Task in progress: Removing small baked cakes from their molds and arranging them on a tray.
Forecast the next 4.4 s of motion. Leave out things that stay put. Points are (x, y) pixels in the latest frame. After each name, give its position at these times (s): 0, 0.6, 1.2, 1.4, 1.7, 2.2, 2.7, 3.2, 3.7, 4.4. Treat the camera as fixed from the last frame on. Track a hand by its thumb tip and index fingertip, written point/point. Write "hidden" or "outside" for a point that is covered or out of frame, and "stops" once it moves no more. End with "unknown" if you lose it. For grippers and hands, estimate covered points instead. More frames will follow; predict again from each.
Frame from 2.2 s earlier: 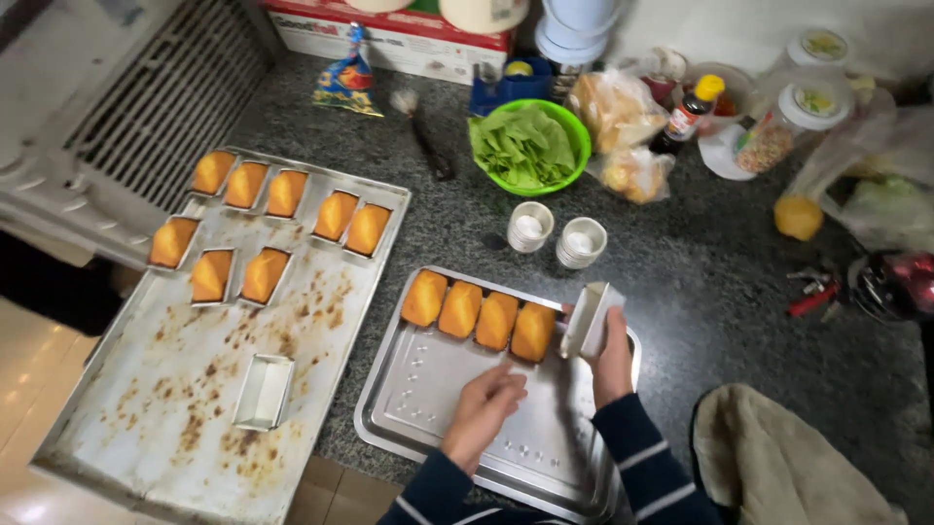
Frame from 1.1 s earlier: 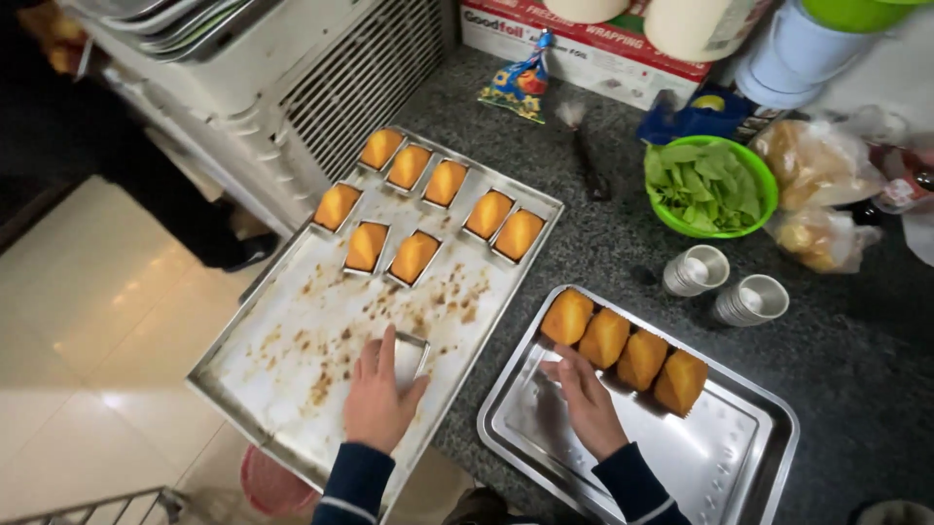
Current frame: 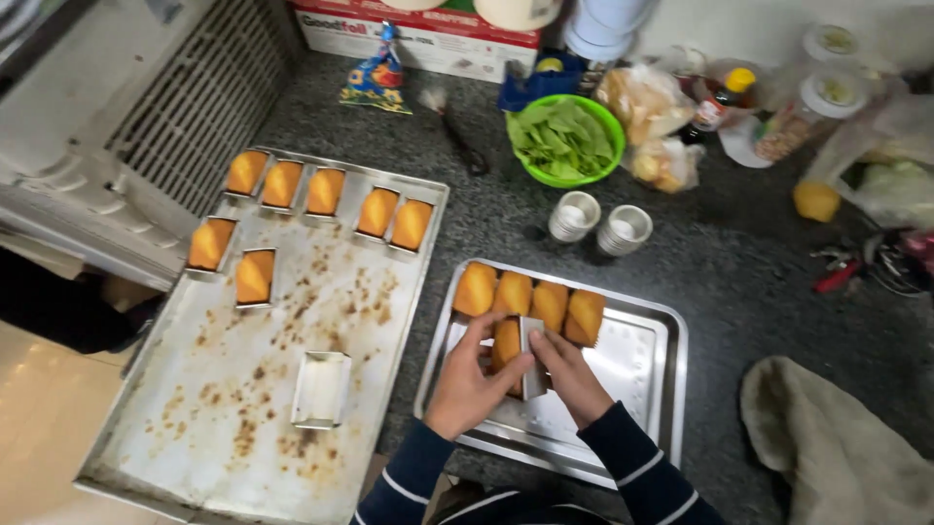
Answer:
small metal loaf mold: (530, 357) (623, 408) (665, 404) (654, 404) (682, 339) (674, 322) (589, 354) (324, 383) (320, 395) (320, 395)
small metal loaf mold: (255, 280) (255, 280) (255, 280) (255, 280) (255, 280) (255, 280) (255, 280) (255, 280) (259, 274) (531, 369)
small golden loaf cake: (506, 351) (595, 404) (596, 405) (592, 408) (641, 346) (630, 329) stops
small golden loaf cake: (255, 276) (255, 276) (255, 276) (255, 276) (255, 276) (255, 276) (255, 276) (255, 276) (261, 271) (509, 363)
left hand: (528, 357)/(508, 313) (618, 406)/(587, 381) (610, 427)/(565, 374) (588, 440)/(579, 423) (647, 388)/(642, 381) (634, 365)/(627, 363) (604, 376)/(548, 322) (344, 408)/(290, 360) (288, 286)/(231, 250) (528, 377)/(512, 335)
right hand: (532, 331)/(512, 328) (629, 380)/(618, 386) (695, 381)/(650, 371) (685, 380)/(632, 377) (711, 318)/(668, 314) (701, 300)/(659, 296) (608, 328)/(580, 318) (491, 330)/(484, 317) (513, 326)/(509, 314) (531, 347)/(520, 333)

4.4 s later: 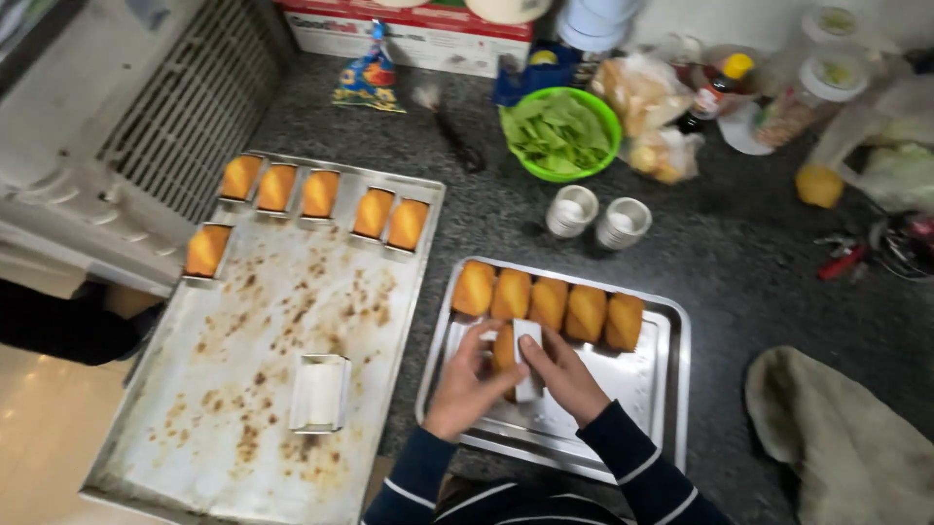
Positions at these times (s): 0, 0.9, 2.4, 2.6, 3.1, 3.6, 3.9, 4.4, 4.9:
small metal loaf mold: (527, 360) (659, 397) (727, 367) (724, 366) (697, 346) (341, 368) (324, 381) (312, 395) (312, 395)
small metal loaf mold: (206, 254) (206, 254) (206, 254) (206, 254) (206, 254) (206, 254) (206, 254) (214, 246) (234, 227)
small golden loaf cake: (505, 354) (577, 406) (668, 329) stops
small golden loaf cake: (206, 249) (206, 249) (206, 249) (206, 249) (206, 249) (206, 249) (206, 249) (211, 242) (234, 225)
left hand: (524, 368)/(507, 326) (599, 413)/(571, 384) (627, 365)/(669, 286) (623, 350)/(669, 285) (673, 348)/(649, 267) (367, 387)/(301, 333) (345, 403)/(281, 347) (233, 259)/(173, 220) (257, 243)/(217, 200)
right hand: (526, 338)/(515, 325) (658, 365)/(669, 374) (759, 343)/(730, 357) (753, 340)/(716, 354) (722, 299)/(707, 305) (511, 357)/(495, 339) (482, 355)/(470, 344) (482, 343)/(469, 334) (460, 334)/(448, 323)

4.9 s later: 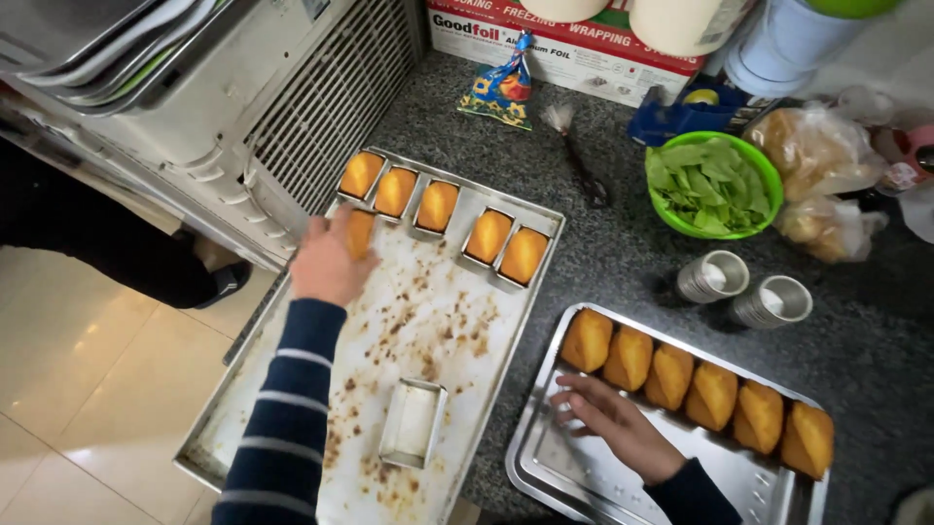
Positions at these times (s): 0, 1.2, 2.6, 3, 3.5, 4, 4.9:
small metal loaf mold: (358, 235) (643, 459) (657, 435) (595, 441) (418, 407) (403, 426) (403, 426)
small metal loaf mold: (522, 257) (522, 257) (522, 257) (522, 257) (522, 257) (524, 244) (526, 350)
small golden loaf cake: (358, 232) (629, 473) (572, 392) (571, 409) stops
small golden loaf cake: (522, 254) (522, 254) (522, 254) (522, 254) (522, 254) (524, 283) (528, 352)
left hand: (378, 257)/(349, 206) (637, 451)/(619, 422) (587, 412)/(564, 344) (622, 466)/(564, 381) (454, 421)/(389, 368) (552, 263)/(540, 218) (542, 381)/(523, 315)
right hand: (576, 400)/(556, 378) (654, 445)/(650, 439) (673, 425)/(663, 425) (623, 437)/(598, 412) (619, 432)/(594, 406) (679, 402)/(653, 384) (654, 421)/(628, 397)

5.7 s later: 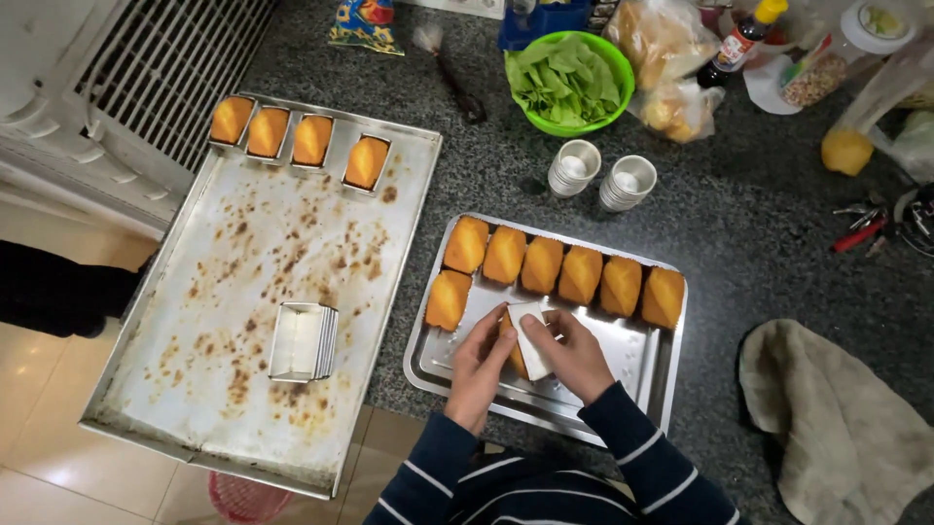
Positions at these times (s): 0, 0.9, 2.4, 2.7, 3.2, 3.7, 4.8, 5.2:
small metal loaf mold: (531, 340) (537, 343) (530, 318) (529, 319) (464, 322) (300, 332) (291, 345) (291, 345)
small metal loaf mold: (366, 165) (366, 165) (366, 165) (366, 165) (366, 165) (366, 165) (397, 155) (548, 322)
small golden loaf cake: (512, 347) (513, 348) (484, 312) (483, 311) hidden hidden (484, 311) (484, 311)
small golden loaf cake: (366, 162) (366, 162) (366, 162) (366, 162) (366, 162) (366, 162) (396, 154) (523, 318)
left hand: (513, 326)/(504, 302) (517, 340)/(504, 315) (478, 364)/(460, 333) (477, 366)/(463, 330) (464, 337)/(410, 280) (317, 351)/(255, 301) (411, 171)/(389, 135) (544, 322)/(524, 285)
right hand: (527, 316)/(537, 325) (535, 319)/(538, 328) (554, 296)/(518, 288) (551, 297)/(518, 288) (477, 304)/(468, 273) (453, 296)/(454, 274) (517, 246)/(509, 234) (552, 293)/(529, 285)

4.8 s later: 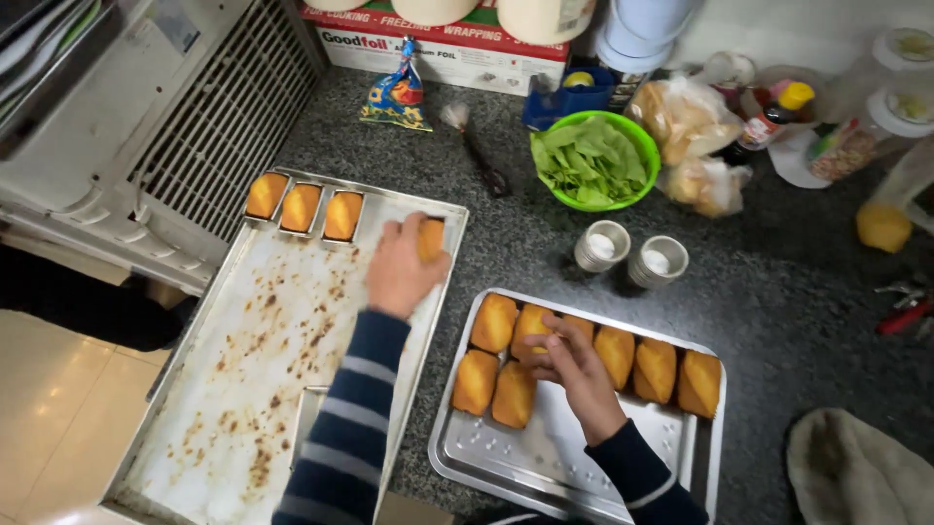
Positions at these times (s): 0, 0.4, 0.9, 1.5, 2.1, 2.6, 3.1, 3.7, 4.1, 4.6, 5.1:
small metal loaf mold: (430, 241) (586, 422) (633, 460) (632, 460) (618, 430) (619, 425) (473, 420) (325, 419) (329, 441) stops
small metal loaf mold: (343, 217) (343, 217) (343, 217) (343, 217) (343, 217) (343, 217) (343, 217) (343, 217) (350, 209) (393, 206) (612, 421)
small golden loaf cake: (429, 238) (559, 414) (589, 458) (571, 450) (561, 416) stops
small golden loaf cake: (343, 214) (343, 214) (343, 214) (343, 214) (343, 214) (343, 214) (343, 214) (343, 214) (352, 204) (391, 203) (583, 415)
left hand: (444, 256)/(422, 219) (584, 427)/(562, 381) (608, 468)/(576, 430) (549, 497)/(527, 459) (551, 469)/(539, 443) (551, 472)/(537, 439) (488, 456)/(434, 387) (354, 397)/(285, 357) (373, 219)/(340, 181) (408, 219)/(382, 178) (612, 429)/(578, 377)
right hand: (553, 339)/(543, 321) (591, 393)/(565, 377) (642, 431)/(626, 434) (667, 441)/(608, 432) (652, 412)/(607, 394) (654, 408)/(609, 391) (506, 402)/(490, 376) (492, 363)/(474, 344) (543, 316)/(521, 307) (535, 314)/(519, 301) (607, 383)/(594, 397)

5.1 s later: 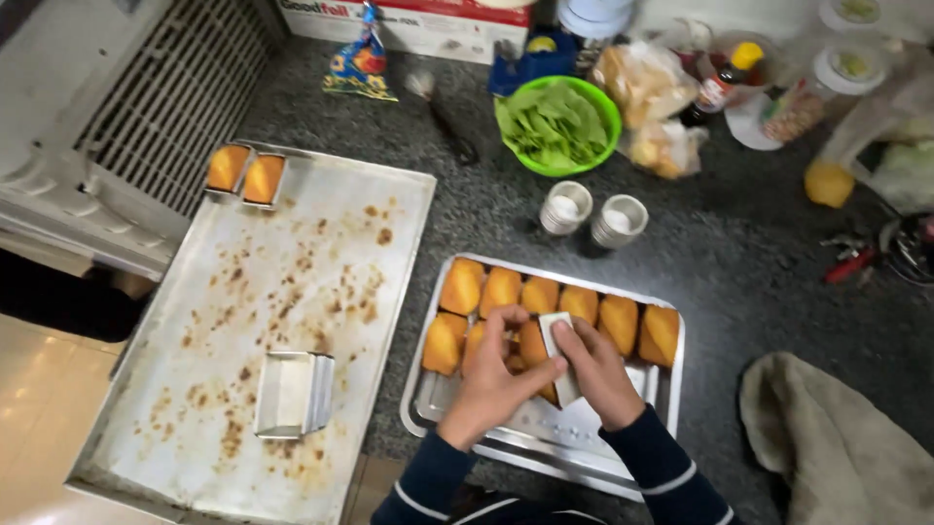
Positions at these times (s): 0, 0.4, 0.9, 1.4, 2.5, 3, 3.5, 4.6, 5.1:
small metal loaf mold: (562, 359) (639, 408) (645, 417) (618, 394) (603, 384) (572, 395) (296, 382) (307, 400) (307, 400)
small metal loaf mold: (263, 181) (263, 181) (263, 181) (263, 181) (263, 181) (263, 181) (263, 181) (286, 186) (335, 153)
small golden loaf cake: (536, 354) (604, 407) (598, 411) (564, 388) (559, 378) stops
small golden loaf cake: (263, 178) (263, 178) (263, 178) (263, 178) (263, 178) (263, 178) (263, 178) (285, 182) (328, 151)
left hand: (559, 362)/(529, 318) (630, 417)/(588, 369) (623, 444)/(577, 375) (562, 444)/(549, 408) (532, 425)/(494, 361) (578, 448)/(526, 366) (302, 413)/(239, 359) (311, 201)/(262, 163) (349, 173)/(329, 130)
right hand: (557, 323)/(546, 339) (648, 378)/(641, 395) (692, 403)/(637, 391) (659, 374)/(614, 368) (631, 357)/(607, 348) (598, 371)/(568, 352) (469, 359)/(452, 341) (514, 296)/(508, 283) (518, 295)/(510, 281)

